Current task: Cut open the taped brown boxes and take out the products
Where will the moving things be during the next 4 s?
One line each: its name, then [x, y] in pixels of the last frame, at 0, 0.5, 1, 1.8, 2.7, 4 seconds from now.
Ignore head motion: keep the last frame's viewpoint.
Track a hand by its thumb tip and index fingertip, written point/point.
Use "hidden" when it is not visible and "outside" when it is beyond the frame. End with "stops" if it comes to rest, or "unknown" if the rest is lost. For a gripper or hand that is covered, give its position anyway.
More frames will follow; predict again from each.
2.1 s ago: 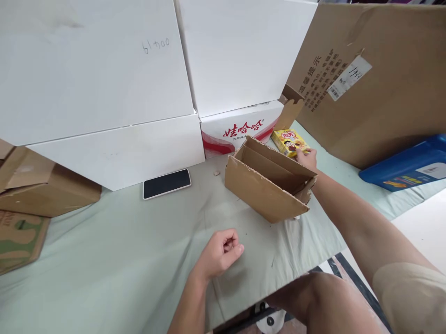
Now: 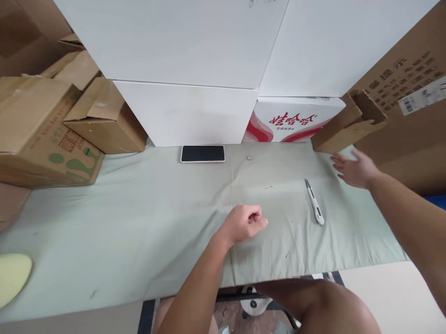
brown cardboard box: [108, 119] [108, 119] [106, 120] [142, 198] [261, 196] [309, 232]
white utility knife: [315, 202] [315, 202] [315, 202] [315, 202] [314, 195] [350, 263]
left hand: [266, 223]/[251, 225] [255, 228]/[238, 232] [225, 228]/[204, 229] [108, 212]/[84, 206] [225, 195]/[210, 174] [272, 246]/[262, 222]
right hand: [346, 148]/[335, 154] [226, 168]/[222, 167] [104, 150]/[98, 124] [234, 221]/[229, 196] [310, 206]/[315, 195] [307, 253]/[295, 248]

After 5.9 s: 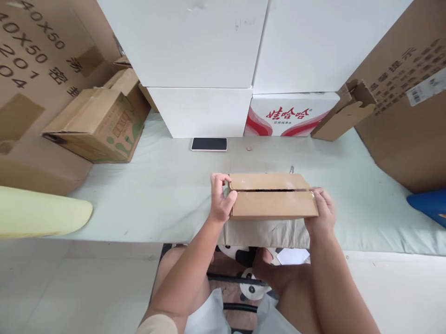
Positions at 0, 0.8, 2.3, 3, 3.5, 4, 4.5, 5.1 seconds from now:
brown cardboard box: [272, 196] [229, 190] [247, 190] [245, 190] [250, 188] [252, 188] [251, 188] [250, 196]
pink illustrated product box: hidden [225, 190] hidden hidden hidden hidden hidden [235, 188]
left hand: [232, 191]/[227, 186] [182, 176]/[204, 190] [243, 199]/[245, 199] [238, 195]/[246, 202] [239, 187]/[243, 195] [243, 184]/[242, 193] [245, 186]/[241, 194] [212, 186]/[209, 194]
right hand: [315, 191]/[310, 197] [271, 198]/[248, 200] [256, 220]/[269, 172] [254, 220]/[267, 175] [255, 218]/[269, 174] [256, 219]/[271, 177] [254, 217]/[269, 177] [257, 223]/[271, 182]

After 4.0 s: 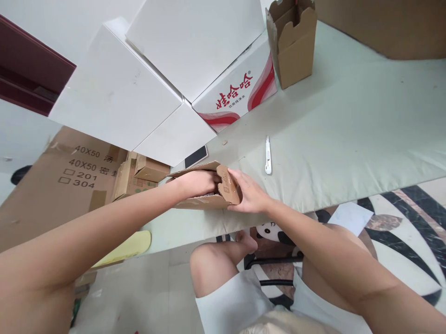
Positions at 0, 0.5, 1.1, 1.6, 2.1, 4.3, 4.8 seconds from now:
brown cardboard box: [207, 187] [206, 187] [207, 194] [207, 194] [205, 195] [222, 152] [222, 152]
pink illustrated product box: hidden hidden [196, 194] [197, 193] [199, 193] [214, 239] [187, 258]
left hand: [210, 184]/[216, 191] [206, 187]/[209, 194] [174, 201]/[182, 205] [194, 195]/[187, 202] [205, 197]/[190, 187] [179, 235]/[184, 213] [194, 261]/[200, 232]
right hand: [227, 209]/[224, 168] [225, 208]/[222, 169] [229, 212]/[226, 173] [229, 213]/[226, 174] [226, 217]/[225, 180] [218, 228]/[215, 227] [211, 263]/[224, 228]

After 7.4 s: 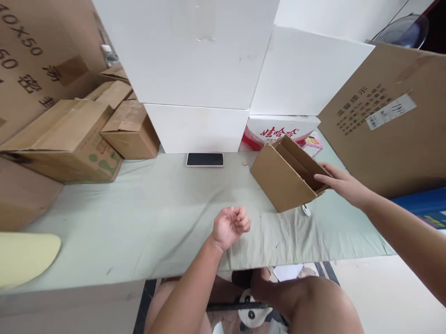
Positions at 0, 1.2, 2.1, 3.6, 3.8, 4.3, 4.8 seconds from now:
brown cardboard box: [287, 173] [352, 171] [328, 144] [320, 137] [320, 137] [320, 137] hidden
brown cardboard box: [131, 130] [131, 130] [131, 130] [147, 155] [185, 177] [257, 203] [253, 211]
white utility knife: [305, 209] [305, 209] [305, 209] [305, 209] [305, 209] [305, 209] [304, 195]
left hand: [237, 207]/[234, 221] [237, 208]/[236, 220] [241, 199]/[240, 210] [158, 208]/[159, 220] [139, 214]/[140, 221] [227, 203]/[229, 188] [229, 213]/[228, 192]
right hand: [314, 177]/[311, 169] [372, 190]/[379, 189] [355, 146]/[347, 149] [138, 189]/[133, 169] [202, 201]/[201, 192] [305, 207]/[294, 207] [303, 204]/[305, 197]

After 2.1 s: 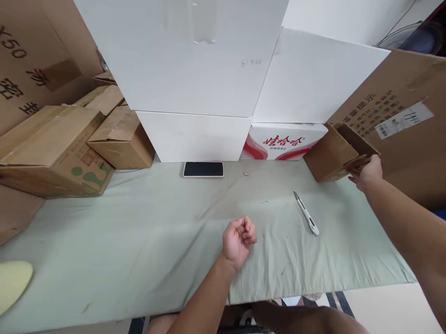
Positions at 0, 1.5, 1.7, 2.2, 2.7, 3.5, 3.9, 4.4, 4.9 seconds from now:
brown cardboard box: [338, 154] [328, 146] [328, 146] [328, 146] hidden hidden hidden hidden hidden
brown cardboard box: [124, 139] [128, 170] [173, 194] [263, 224] [266, 234] [274, 242] stops
white utility knife: [307, 214] [307, 214] [307, 214] [307, 214] [315, 213] [343, 303] [373, 284] [385, 278] [380, 277]
left hand: [244, 220]/[243, 232] [148, 232]/[148, 247] [123, 242]/[125, 250] [228, 227]/[230, 208] [229, 239]/[229, 213] [238, 252]/[240, 230] stops
right hand: [369, 157]/[360, 160] [125, 209]/[121, 185] [199, 224]/[198, 211] [316, 229]/[304, 227] [312, 222]/[314, 213] [298, 281]/[289, 275] [329, 255]/[321, 256] [345, 254]/[335, 253] [339, 251]/[334, 251]

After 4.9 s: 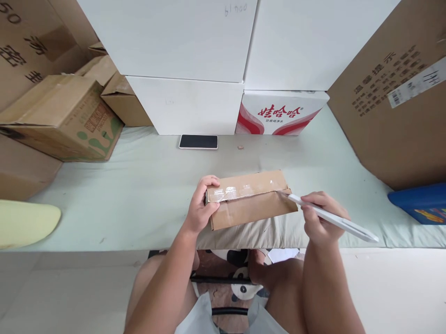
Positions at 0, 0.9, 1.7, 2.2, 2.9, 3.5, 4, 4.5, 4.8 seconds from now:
brown cardboard box: [251, 198] [252, 199] [247, 212] [249, 207] [257, 211] [265, 212] [262, 209] stops
white utility knife: [331, 218] [276, 183] stops
white product box: hidden hidden [242, 210] [242, 210] hidden hidden [243, 199] [236, 198] [234, 196]
left hand: [216, 202]/[218, 187] [213, 194]/[213, 185] [200, 204]/[222, 215] [176, 192]/[192, 205] [279, 218]/[274, 230] unknown
right hand: [302, 202]/[298, 202] [284, 194]/[283, 187] [283, 214]/[261, 213] [310, 220]/[289, 209] [265, 249]/[296, 198] [267, 243]/[298, 193] [265, 241]/[289, 190] stops

